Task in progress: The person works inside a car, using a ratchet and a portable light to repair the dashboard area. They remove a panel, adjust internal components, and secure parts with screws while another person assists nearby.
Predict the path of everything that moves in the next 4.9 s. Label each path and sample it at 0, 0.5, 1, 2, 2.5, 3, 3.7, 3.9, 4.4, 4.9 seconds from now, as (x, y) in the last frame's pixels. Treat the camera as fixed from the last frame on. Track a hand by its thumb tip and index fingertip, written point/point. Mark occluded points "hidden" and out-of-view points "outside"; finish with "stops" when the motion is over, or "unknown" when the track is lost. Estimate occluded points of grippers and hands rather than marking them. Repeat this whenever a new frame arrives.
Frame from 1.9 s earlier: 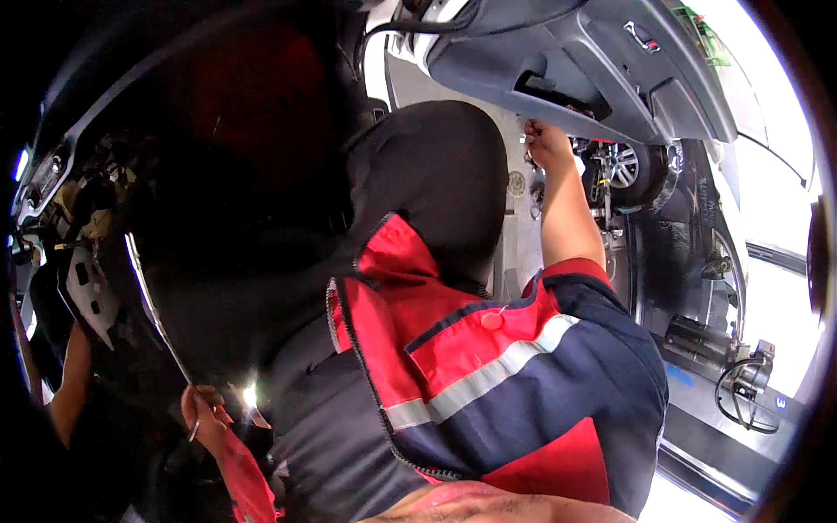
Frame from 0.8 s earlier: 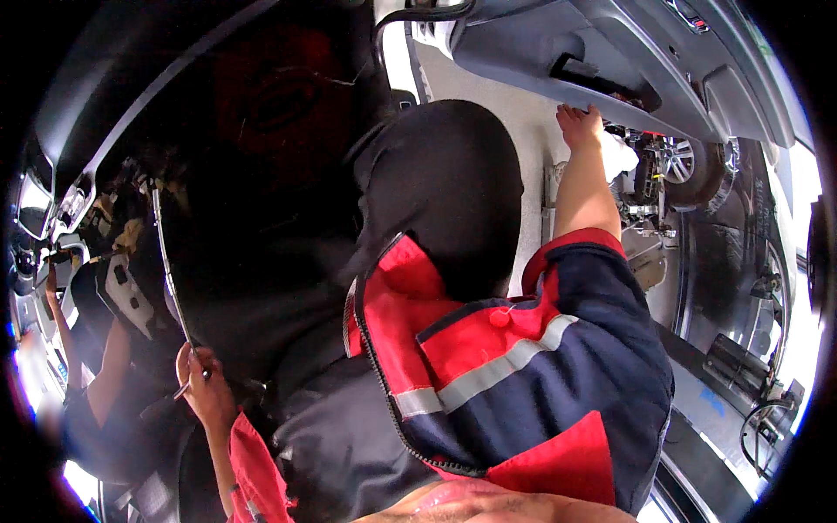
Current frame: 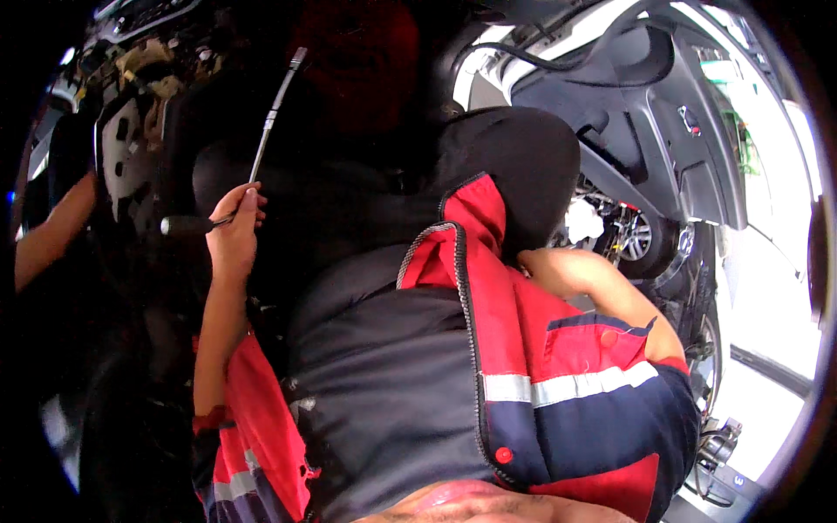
ratchet with black and green handle: (203, 225) (209, 216) (372, 155) (348, 119) stops
long steel extension bar: (265, 135) (252, 139) (307, 118) (320, 84) stops
white rectangular work light: (259, 341) (259, 341) (259, 341) (267, 324) (247, 311) (247, 99) (220, 118) (180, 154) (202, 169) (202, 182)
steel deep socket: (298, 58) (270, 69) (297, 67) hidden hidden hidden hidden (278, 82) stops
left hand: (251, 191)/(258, 184) (252, 191)/(257, 189) (366, 200)/(357, 170) (258, 318)/(232, 319) (226, 306)/(229, 310) (160, 140)/(187, 132) (230, 165)/(252, 150) (195, 185)/(192, 188) (209, 204)/(200, 213) (214, 224)/(200, 230)
right hand: (523, 284)/(528, 276) (512, 275)/(525, 262) (331, 193)/(325, 137) (417, 157)/(411, 152) (434, 159)/(435, 153) (412, 167)/(400, 96) (311, 177)/(297, 136) (374, 48)/outside outside unknown

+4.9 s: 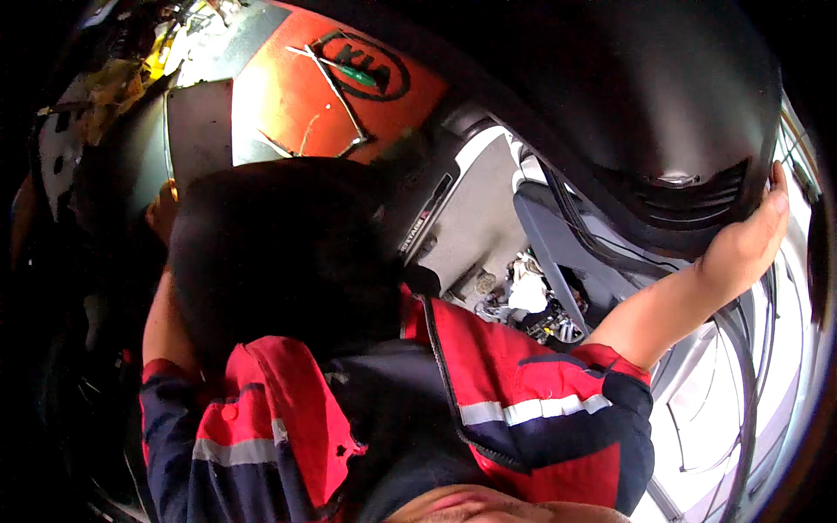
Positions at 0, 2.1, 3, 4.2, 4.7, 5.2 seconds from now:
white rectangular work light: (200, 131) (228, 141) (588, 313) (597, 359) (514, 371) (331, 245)
left hand: (197, 184)/(181, 185) (186, 167)/(179, 165) (560, 336)/(560, 296) (581, 374)/(588, 316) (486, 385)/(482, 334) (296, 220)/(285, 207)
right hand: (782, 189)/(774, 156) (685, 177)/(727, 190) (633, 267)/(647, 245) (622, 206)/(634, 175) (639, 206)/(633, 159) (478, 305)/(470, 295)

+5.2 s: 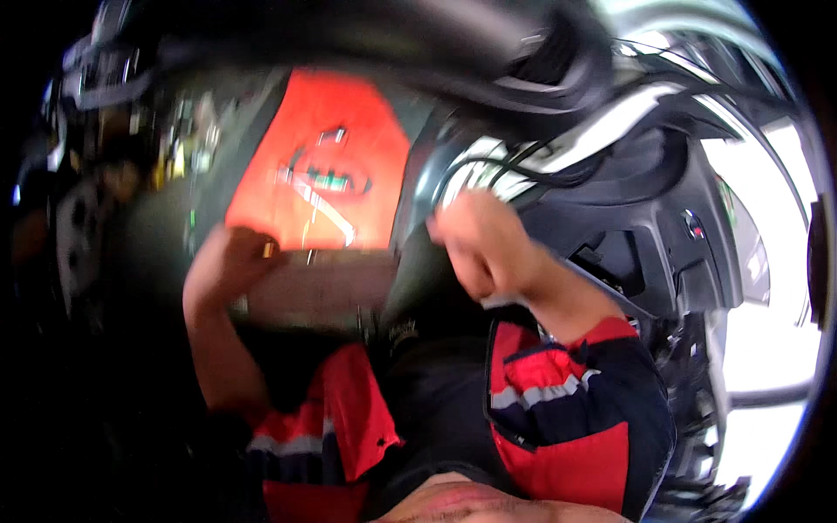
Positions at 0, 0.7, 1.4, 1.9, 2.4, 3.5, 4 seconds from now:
ratchet with black and green handle: (348, 242) (362, 218) (394, 202) (439, 181) (479, 188) (469, 249) (499, 261)
long steel extension bar: (324, 209) (336, 198) (366, 211) (375, 191) (363, 230) hidden hidden
white rectangular work light: (320, 285) (335, 259) (330, 216) stops
steel deep socket: hidden (311, 177) hidden hidden (316, 255) (461, 235) hidden
left hand: (281, 257)/(271, 251) (321, 240)/(305, 245) (319, 227)/(317, 219) (315, 214)/(310, 211) (326, 253)/(319, 258) (469, 244)/(476, 224) (498, 242)/(517, 206)
right hand: (457, 242)/(442, 231) (352, 224)/(357, 218) (397, 202)/(398, 200) (442, 166)/(415, 166) (472, 145)/(458, 149) (488, 234)/(476, 248) (517, 224)/(498, 237)

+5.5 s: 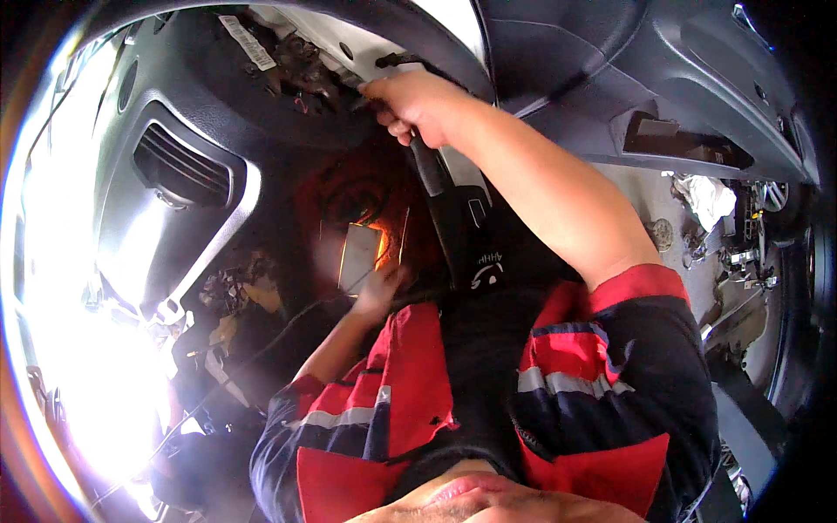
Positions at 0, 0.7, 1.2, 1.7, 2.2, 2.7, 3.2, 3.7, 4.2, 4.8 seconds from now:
ratchet with black and green handle: (421, 154) (398, 88) (430, 128) (402, 88) (426, 142) (429, 144) (421, 123) (421, 128) (402, 68) (390, 123)
left hand: (403, 279)/(404, 274) (379, 164)/(392, 170) (357, 167)/(352, 152) (365, 169)/(365, 158) (373, 158)/(391, 150) (426, 145)/(433, 138) (437, 135)/(439, 127) (433, 137)/(441, 131) (386, 123)/(417, 126) (369, 132)/(377, 95)
right hand: (359, 95)/(374, 114) (394, 104)/(386, 88) (399, 109)/(392, 105) (395, 102)/(393, 91) (395, 113)/(389, 110) (387, 106)/(392, 101) (367, 90)/(379, 85) (424, 32)/(380, 61) (380, 98)/(375, 87) (386, 104)/(372, 88)

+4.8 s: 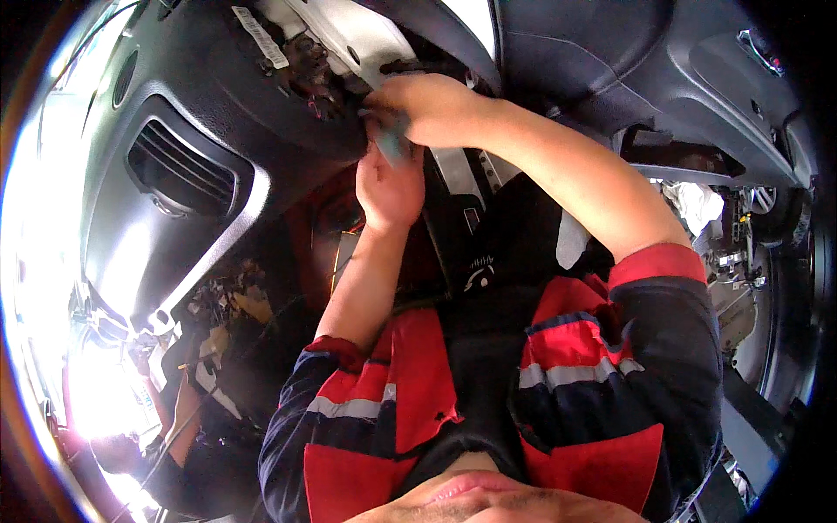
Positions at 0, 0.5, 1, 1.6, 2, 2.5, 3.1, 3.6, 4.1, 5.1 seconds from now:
ratchet with black and green handle: (391, 133) (388, 64) (422, 153) (422, 158) (391, 66) (434, 154) (431, 152) (393, 73) (417, 154) (411, 63)
left hand: (371, 143)/(377, 104) (361, 139)/(377, 103) (361, 137)/(383, 106) (366, 115)/(393, 92) (362, 116)/(386, 90) (358, 119)/(381, 90) (359, 123)/(377, 97) (377, 121)/(387, 96) (363, 121)/(382, 94) (368, 111)/(383, 83)
right hand: (388, 114)/(373, 96) (375, 107)/(376, 107) (385, 123)/(375, 111) (379, 119)/(376, 111) (369, 96)/(374, 99) (374, 117)/(385, 106) (399, 125)/(378, 108) (400, 116)/(371, 95) (386, 108)/(371, 97) (404, 112)/(376, 94)

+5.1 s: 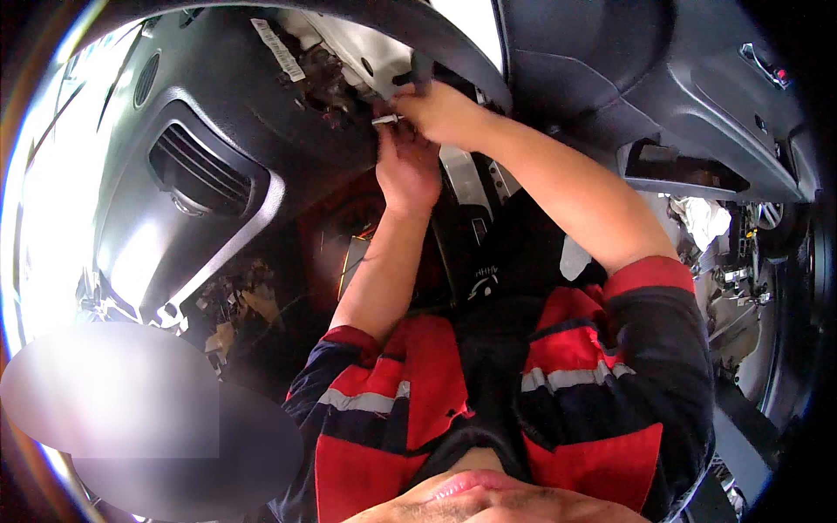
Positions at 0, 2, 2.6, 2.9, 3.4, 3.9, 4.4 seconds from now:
ratchet with black and green handle: (421, 78) (415, 82) (411, 80) (406, 75) (434, 169) (413, 141) (408, 78)
right hand: (414, 126)/(387, 108) (385, 116)/(389, 117) (395, 130)/(388, 119) (381, 106)/(393, 119) (386, 122)/(388, 116) (386, 111)/(391, 115) (392, 121)/(393, 117)

